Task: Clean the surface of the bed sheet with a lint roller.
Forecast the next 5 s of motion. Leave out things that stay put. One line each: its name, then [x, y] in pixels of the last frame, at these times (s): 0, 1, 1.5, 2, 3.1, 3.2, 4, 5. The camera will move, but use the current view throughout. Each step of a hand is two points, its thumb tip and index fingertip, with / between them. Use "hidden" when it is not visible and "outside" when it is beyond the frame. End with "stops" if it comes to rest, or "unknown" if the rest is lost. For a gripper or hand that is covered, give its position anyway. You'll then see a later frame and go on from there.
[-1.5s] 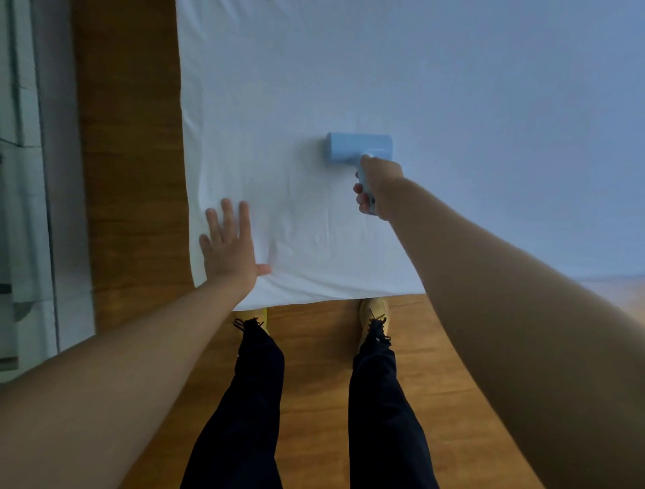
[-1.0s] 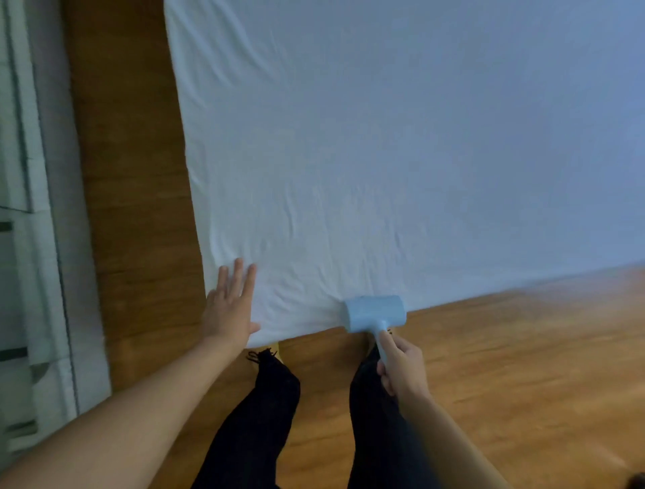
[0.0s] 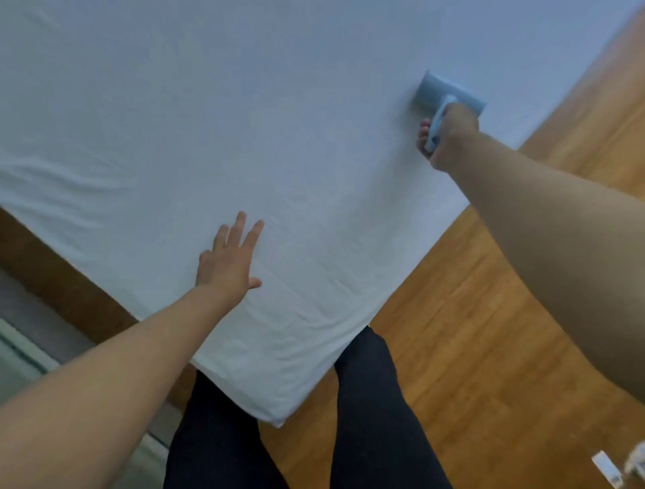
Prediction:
light blue lint roller: [446, 101] [289, 409] [351, 246] [353, 173] [237, 309] [266, 242] [186, 275] [216, 72]
left hand: [259, 280]/[258, 218] [226, 256]/[271, 199] [206, 216]/[243, 152] [194, 204]/[221, 124] [131, 190]/[186, 148] [128, 187]/[182, 146] [120, 186]/[150, 125] [73, 161]/[96, 94]
right hand: [444, 106]/[432, 117] [280, 432]/[269, 425] [346, 262]/[334, 264] [344, 187]/[341, 184] [222, 333]/[213, 329] [256, 266]/[243, 266] [170, 295]/[182, 285] [218, 76]/[210, 88]

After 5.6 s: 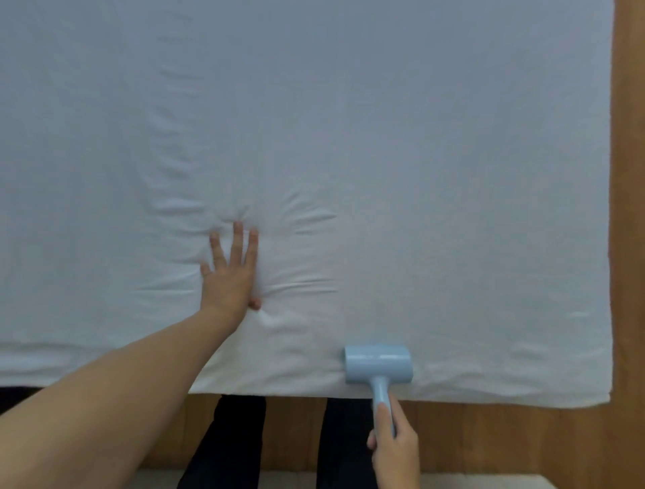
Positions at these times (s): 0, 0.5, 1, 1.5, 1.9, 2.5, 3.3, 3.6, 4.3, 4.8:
light blue lint roller: [379, 374] [339, 265] [318, 201] [327, 357] [404, 176] outside [391, 146] [434, 53] [447, 96] [492, 46]
left hand: [261, 309]/[251, 231] [208, 292]/[193, 212] [201, 299]/[188, 220] [201, 294]/[188, 217] [319, 215]/[309, 134] [324, 183]/[295, 98] [325, 183]/[297, 96] [367, 142]/[339, 62] [385, 136]/[355, 69] [377, 140]/[350, 90]
right hand: [381, 404]/[381, 384] [344, 292]/[334, 314] [321, 216]/[312, 235] [331, 372]/[313, 390] [409, 196]/[405, 219] outside/[383, 19] [395, 165]/[382, 168] [440, 75]/[433, 100] [450, 113]/[438, 124] [502, 62]/[491, 86]

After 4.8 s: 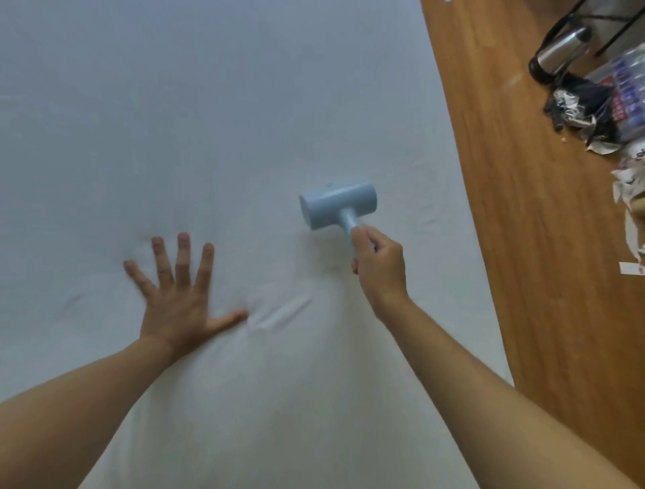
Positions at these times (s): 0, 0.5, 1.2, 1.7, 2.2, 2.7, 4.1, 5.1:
light blue lint roller: [344, 213] [377, 224] [421, 187] [451, 260] [310, 335] [54, 304] outside outside
left hand: [246, 313]/[209, 251] [244, 310]/[209, 250] [240, 311]/[211, 251] [240, 306]/[212, 247] [135, 374]/[109, 325] outside outside outside
right hand: [356, 230]/[353, 251] [386, 243]/[376, 252] [432, 196]/[426, 213] [465, 274]/[456, 291] [313, 353]/[313, 372] [65, 316]/[63, 314] outside outside

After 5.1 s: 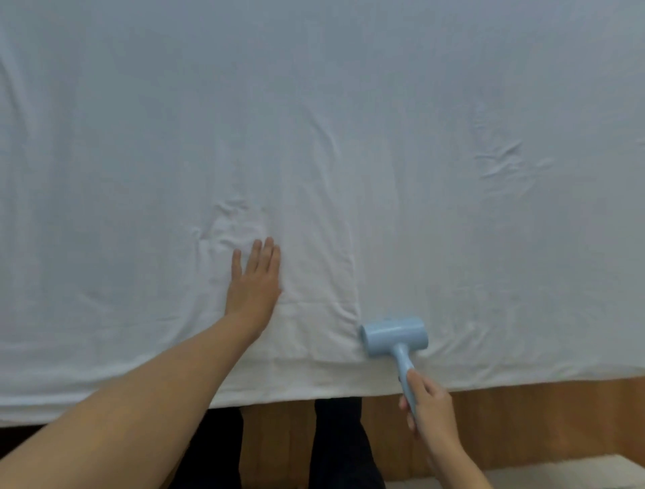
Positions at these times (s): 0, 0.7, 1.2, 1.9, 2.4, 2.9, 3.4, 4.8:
light blue lint roller: [398, 346] [289, 134] [319, 337] [272, 286] [190, 184] [201, 371] [82, 267] [137, 188]
left hand: [279, 283]/[274, 244] [192, 262]/[191, 228] [186, 278]/[187, 244] [154, 289]/[148, 251] [57, 295]/[68, 255] [57, 302]/[64, 260] outside [105, 236]/[72, 150]
right hand: [410, 373]/[399, 393] [295, 138]/[291, 160] [325, 375]/[316, 384] [278, 313]/[267, 333] [193, 195]/[187, 216] [199, 406]/[190, 424] [88, 291]/[79, 305] [141, 207]/[134, 231]

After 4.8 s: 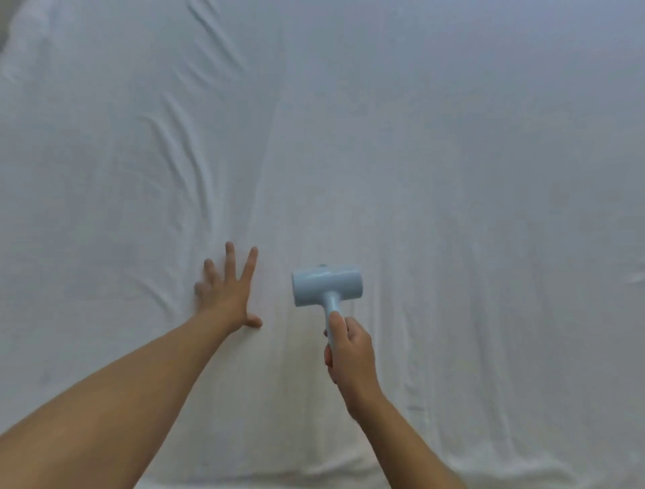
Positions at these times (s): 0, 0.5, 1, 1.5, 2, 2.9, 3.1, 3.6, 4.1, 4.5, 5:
light blue lint roller: [330, 295] [295, 139] [289, 177] [297, 201] [334, 122] [413, 107] [413, 151] [450, 214] [494, 153] [514, 263] [436, 297]
left hand: [264, 323]/[252, 247] [266, 306]/[244, 245] [239, 280]/[248, 256] [241, 264]/[249, 260] [251, 291]/[252, 268] [310, 224]/[287, 154] [311, 222]/[285, 154] [310, 226]/[290, 155] [309, 227]/[294, 155] [299, 224]/[284, 160] [277, 325]/[272, 284]
right hand: [333, 314]/[324, 336] [295, 147]/[288, 163] [287, 193]/[280, 206] [302, 214]/[291, 242] [338, 139]/[332, 148] [418, 116]/[408, 131] [417, 169]/[407, 181] [464, 231]/[452, 246] [507, 161]/[493, 178] [530, 279]/[518, 292] [432, 313]/[437, 334]

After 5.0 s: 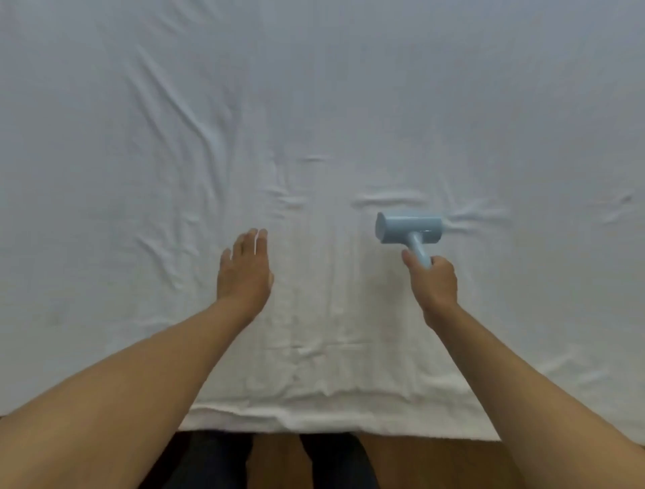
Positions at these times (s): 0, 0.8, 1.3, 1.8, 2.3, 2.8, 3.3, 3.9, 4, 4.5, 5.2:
light blue lint roller: [412, 235] [155, 172] [139, 236] [125, 377] [48, 203] [33, 248] [11, 389] [27, 196] [39, 206] [47, 380] outside
left hand: [265, 266]/[259, 228] [7, 352]/outside outside outside/[1, 314] [4, 352]/outside [7, 350]/outside [0, 351]/outside outside outside outside outside
right hand: [408, 250]/[413, 269] [152, 189]/[165, 170] [134, 257]/[151, 237] [108, 406]/[139, 369] [38, 214]/[65, 205] [19, 268]/[47, 250] outside/[27, 370] [25, 212]/[48, 198] [36, 220]/[57, 197] [33, 415]/[56, 369] outside

